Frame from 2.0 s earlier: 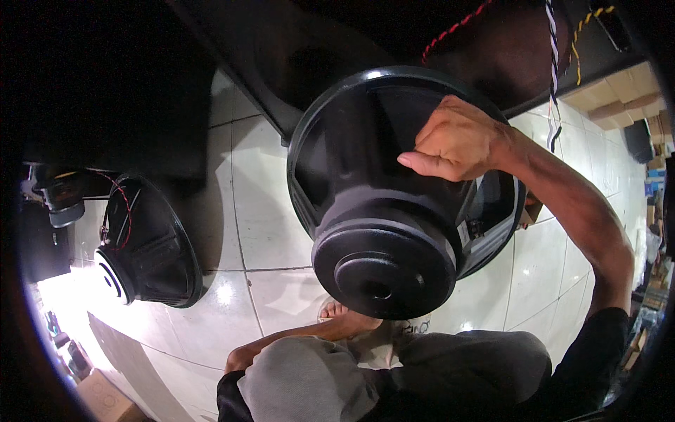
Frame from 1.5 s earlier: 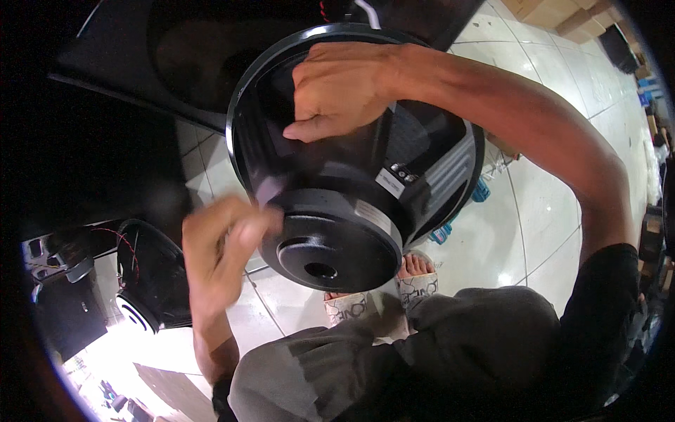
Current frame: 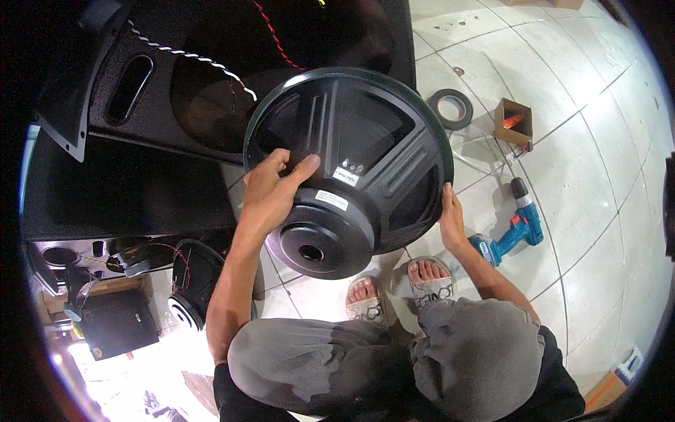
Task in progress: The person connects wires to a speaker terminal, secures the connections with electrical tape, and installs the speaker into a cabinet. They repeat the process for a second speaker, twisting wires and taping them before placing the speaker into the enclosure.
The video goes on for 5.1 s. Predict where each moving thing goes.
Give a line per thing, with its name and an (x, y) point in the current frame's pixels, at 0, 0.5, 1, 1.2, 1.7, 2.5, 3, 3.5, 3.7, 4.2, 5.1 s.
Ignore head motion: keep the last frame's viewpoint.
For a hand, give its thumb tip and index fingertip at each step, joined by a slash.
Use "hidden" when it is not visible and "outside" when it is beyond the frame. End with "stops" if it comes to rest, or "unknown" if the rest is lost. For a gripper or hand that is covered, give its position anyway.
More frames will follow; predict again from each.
red and black twisted wire: (273, 36) (273, 36) (273, 36) (273, 36) (273, 36) (273, 36) (273, 36) (273, 36) (273, 36) (273, 36) (345, 57)
left hand: (316, 161)/(297, 172) (305, 147)/(298, 175) (266, 154)/(265, 156) (326, 247)/(323, 246) (398, 261)/(402, 239) (406, 265)/(410, 239) (395, 271)/(402, 250) (388, 272)/(392, 259) (355, 275)/(357, 263) (294, 191)/(294, 183) (296, 159)/(295, 160)
right hand: (447, 186)/(432, 193) (437, 104)/(432, 116) (450, 122)/(457, 125) (430, 228)/(439, 219) (424, 224)/(434, 218) (437, 220)/(449, 212) (430, 224)/(437, 223) (440, 230)/(446, 222) (463, 209)/(473, 195) (340, 77)/(341, 58) (442, 86)/(448, 89)

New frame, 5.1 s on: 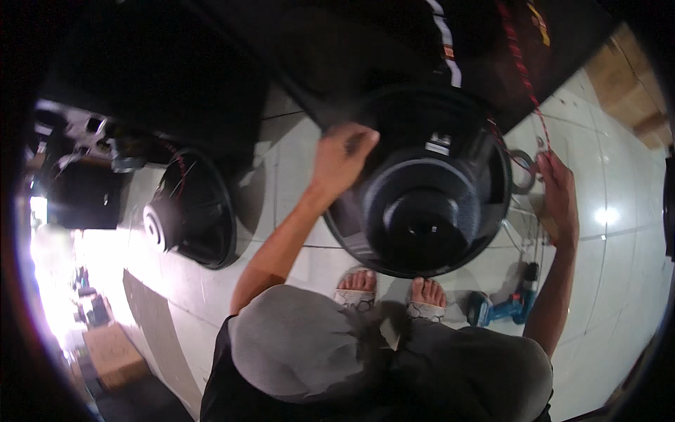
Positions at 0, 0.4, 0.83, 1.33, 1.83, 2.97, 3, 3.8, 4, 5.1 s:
red and black twisted wire: (534, 103) (580, 89) (548, 112) (535, 125) (523, 130) (511, 124) (499, 108) (510, 140) (523, 132) (548, 137)
left hand: (374, 137)/(370, 136) (443, 154)/(449, 117) (444, 142)/(441, 133) (445, 182)/(430, 162) (439, 168)/(443, 169) (398, 205)/(393, 204) (389, 210)/(385, 209) (393, 199)/(408, 189) (406, 193)/(422, 183) (434, 203)/(430, 193)
right hand: (541, 159)/(539, 162) (582, 134)/(554, 116) (529, 129)/(502, 106) (477, 133)/(456, 136) (485, 137)/(472, 120) (511, 134)/(495, 127) (534, 122)/(515, 114) (441, 194)/(455, 193) (445, 195)/(460, 191) (450, 194)/(481, 209)

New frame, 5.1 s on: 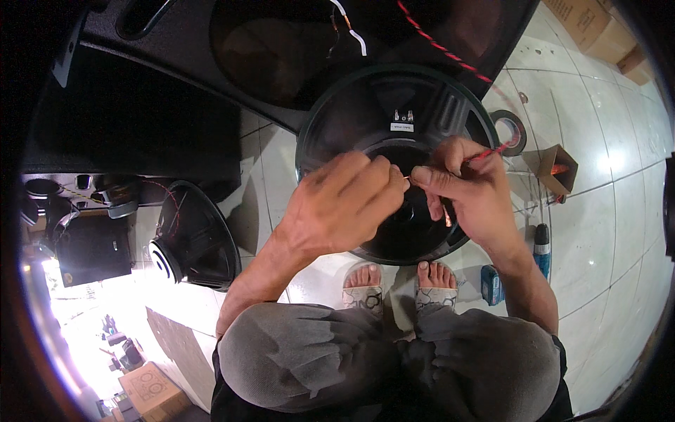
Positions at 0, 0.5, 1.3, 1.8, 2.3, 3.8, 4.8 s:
red and black twisted wire: (487, 82) (461, 53) (479, 94) (469, 60) (476, 44) (502, 75) (511, 95)
left hand: (401, 188)/(397, 178) (415, 191)/(410, 175) (416, 187)/(400, 171) (378, 132)/(377, 127) (380, 120)/(380, 112) (397, 116)/(397, 117) (384, 121)/(385, 116)
right hand: (417, 175)/(455, 184) (441, 166)/(467, 173) (440, 155)/(461, 160) (427, 111)/(442, 116) (412, 95)/(421, 94) (413, 139)/(413, 134) (428, 148)/(410, 139)

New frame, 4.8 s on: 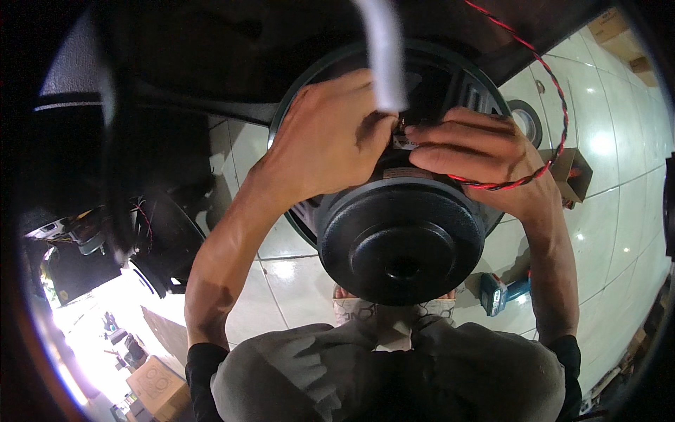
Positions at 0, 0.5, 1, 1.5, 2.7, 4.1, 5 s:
red and black twisted wire: (564, 114) (553, 121) (553, 122) (550, 122) (561, 119) (556, 126) (547, 137)
left hand: (381, 124)/(383, 117) (386, 140)/(386, 123) (377, 122)/(394, 113) (401, 116)/(379, 119) (389, 109)/(385, 106) (422, 112)/(422, 111) (408, 108)/(404, 99)
right hand: (441, 164)/(419, 156) (441, 171)/(416, 160) (439, 175)/(417, 157) (431, 171)/(412, 157) (438, 169)/(414, 154) (437, 136)/(440, 129) (417, 135)/(444, 88)

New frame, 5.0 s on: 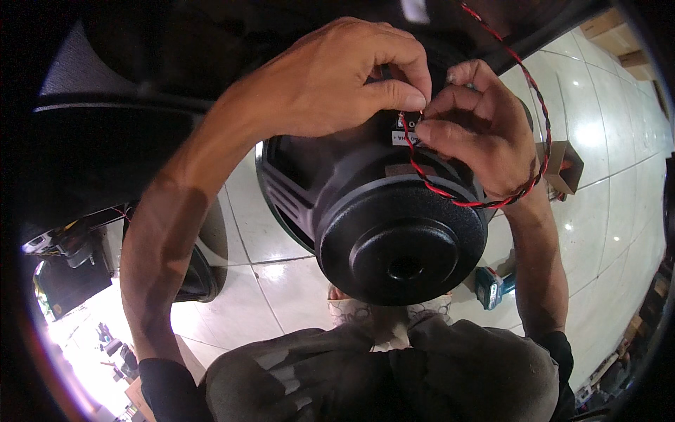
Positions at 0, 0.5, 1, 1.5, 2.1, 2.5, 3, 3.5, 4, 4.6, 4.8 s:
left hand: (407, 103)/(401, 93) (380, 110)/(376, 88) (354, 131)/(369, 115) (369, 129)/(364, 124) (368, 114)/(364, 132) (348, 64)/(341, 82) (380, 116)/(378, 101) (402, 120)/(402, 107) (398, 99)/(395, 92) (403, 100)/(400, 98) (411, 103)/(404, 98)
right hand: (417, 130)/(443, 82) (405, 126)/(425, 98) (408, 124)/(426, 100) (411, 128)/(435, 114) (411, 128)/(432, 118) (417, 123)/(443, 105) (415, 123)/(438, 107) (430, 150)/(446, 134) (435, 151)/(436, 140) (438, 138)/(451, 128) (442, 138)/(453, 129)

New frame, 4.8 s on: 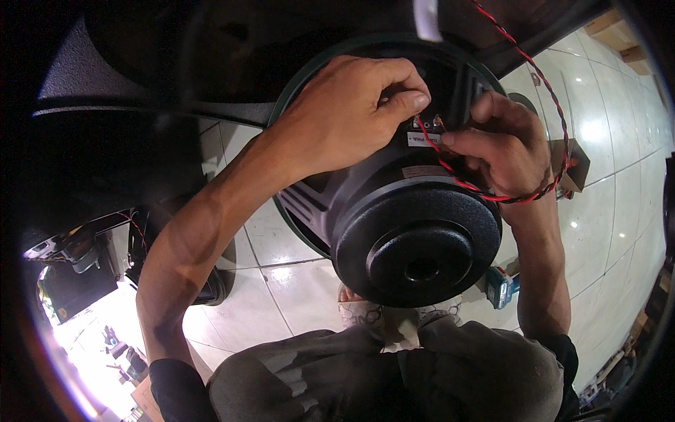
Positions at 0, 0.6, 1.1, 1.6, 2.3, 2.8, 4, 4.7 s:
red and black twisted wire: (564, 127) (566, 128) (564, 128) (569, 128) (579, 139) (549, 116) (526, 85) (516, 77)
left hand: (423, 104)/(415, 98) (427, 120)/(419, 109) (426, 122)/(417, 115) (429, 107)/(424, 102) (430, 111)/(419, 110) (426, 128)/(416, 118) (416, 100)/(405, 88) (404, 112)/(425, 107)
right hand: (454, 139)/(465, 129) (458, 136)/(469, 134) (454, 139)/(468, 136) (448, 132)/(464, 128) (448, 141)/(460, 140) (440, 128)/(459, 124) (434, 132)/(448, 136) (427, 134)/(453, 143)

